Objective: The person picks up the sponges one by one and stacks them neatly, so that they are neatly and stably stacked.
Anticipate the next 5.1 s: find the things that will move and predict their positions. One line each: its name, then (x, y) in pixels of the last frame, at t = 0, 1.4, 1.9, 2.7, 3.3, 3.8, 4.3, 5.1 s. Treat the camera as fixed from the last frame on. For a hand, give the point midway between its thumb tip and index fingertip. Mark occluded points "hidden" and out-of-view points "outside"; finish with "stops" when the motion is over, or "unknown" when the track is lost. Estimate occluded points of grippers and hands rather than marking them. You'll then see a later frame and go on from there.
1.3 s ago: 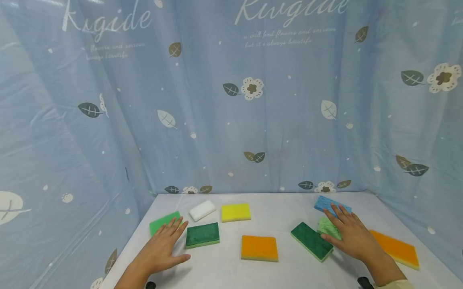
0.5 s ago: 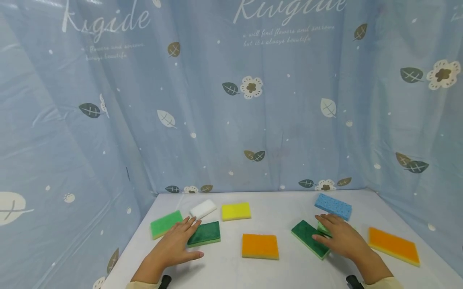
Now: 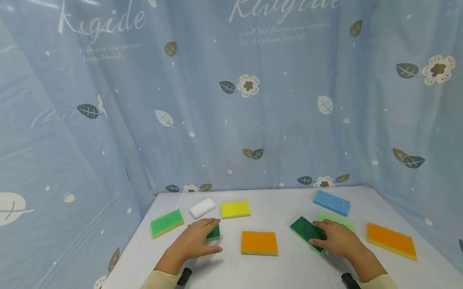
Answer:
dark green scouring sponge: (308, 234) (296, 227) (282, 228) (269, 235) (265, 235) stops
orange and yellow sponge: (260, 243) (260, 243) (263, 244) (265, 249) stops
left hand: (219, 237) (246, 244) (249, 245) (252, 242) stops
right hand: (312, 236) (299, 230) (285, 230) (273, 237) (269, 238) (270, 239) stops

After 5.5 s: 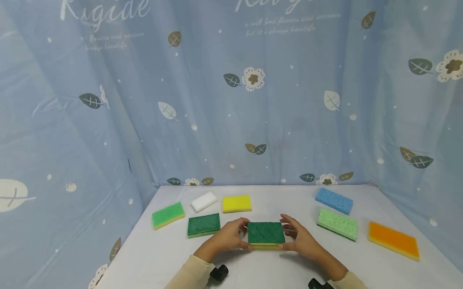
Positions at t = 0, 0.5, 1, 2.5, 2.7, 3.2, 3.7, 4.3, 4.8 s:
dark green scouring sponge: (204, 225) (204, 225) (204, 225) (206, 225) (209, 224) (219, 224) (231, 223) (245, 223) (255, 224)
left hand: (251, 238) (251, 239) (243, 231) (197, 228) (200, 227) (210, 227) (221, 226) (236, 227) (245, 227)

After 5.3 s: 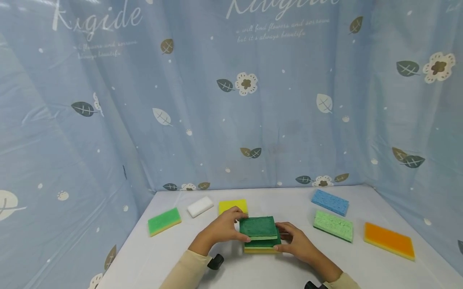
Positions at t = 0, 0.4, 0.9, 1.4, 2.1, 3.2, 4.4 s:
left hand: (249, 231) (253, 232) (254, 235) (254, 236) (249, 236) (233, 220) (226, 210)

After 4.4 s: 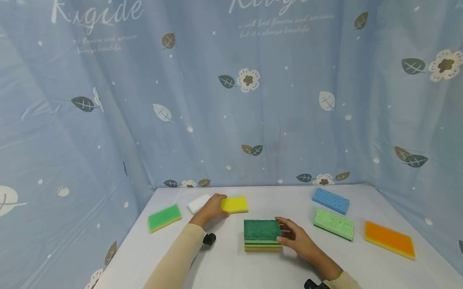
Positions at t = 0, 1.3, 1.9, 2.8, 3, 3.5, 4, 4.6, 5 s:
yellow sponge: (234, 205) (232, 208) (239, 208) (253, 216) (255, 219) (262, 224) stops
left hand: (226, 208) (225, 212) (231, 213) (244, 220) (247, 223) (253, 227) (255, 229) unknown

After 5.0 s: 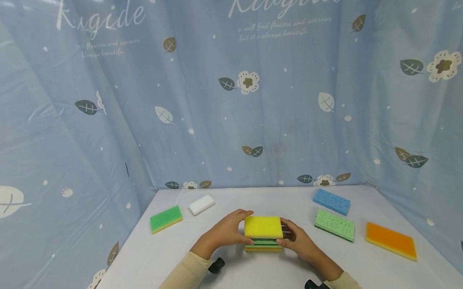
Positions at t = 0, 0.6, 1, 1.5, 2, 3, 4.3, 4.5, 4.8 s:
bright green and yellow sponge: (166, 219) (166, 219) (166, 219) (166, 219) (166, 219) (168, 217) (171, 217) (175, 215) (179, 213)
left hand: (254, 230) (251, 230) (250, 230) (227, 226) (198, 217) (165, 220) (163, 223) (167, 220) (172, 217)

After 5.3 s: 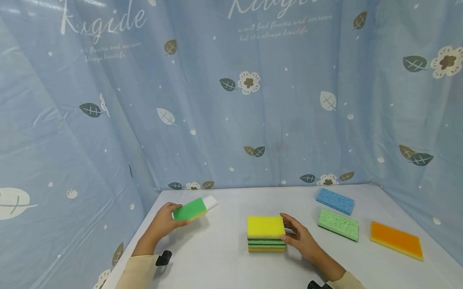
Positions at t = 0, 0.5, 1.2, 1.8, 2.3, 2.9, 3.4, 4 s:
bright green and yellow sponge: (190, 211) (199, 209) (212, 210) (219, 209) (224, 208) (232, 209) (241, 211) (251, 214)
left hand: (182, 216) (193, 214) (206, 214) (211, 214) (217, 212) (227, 213) (236, 216) (245, 218)

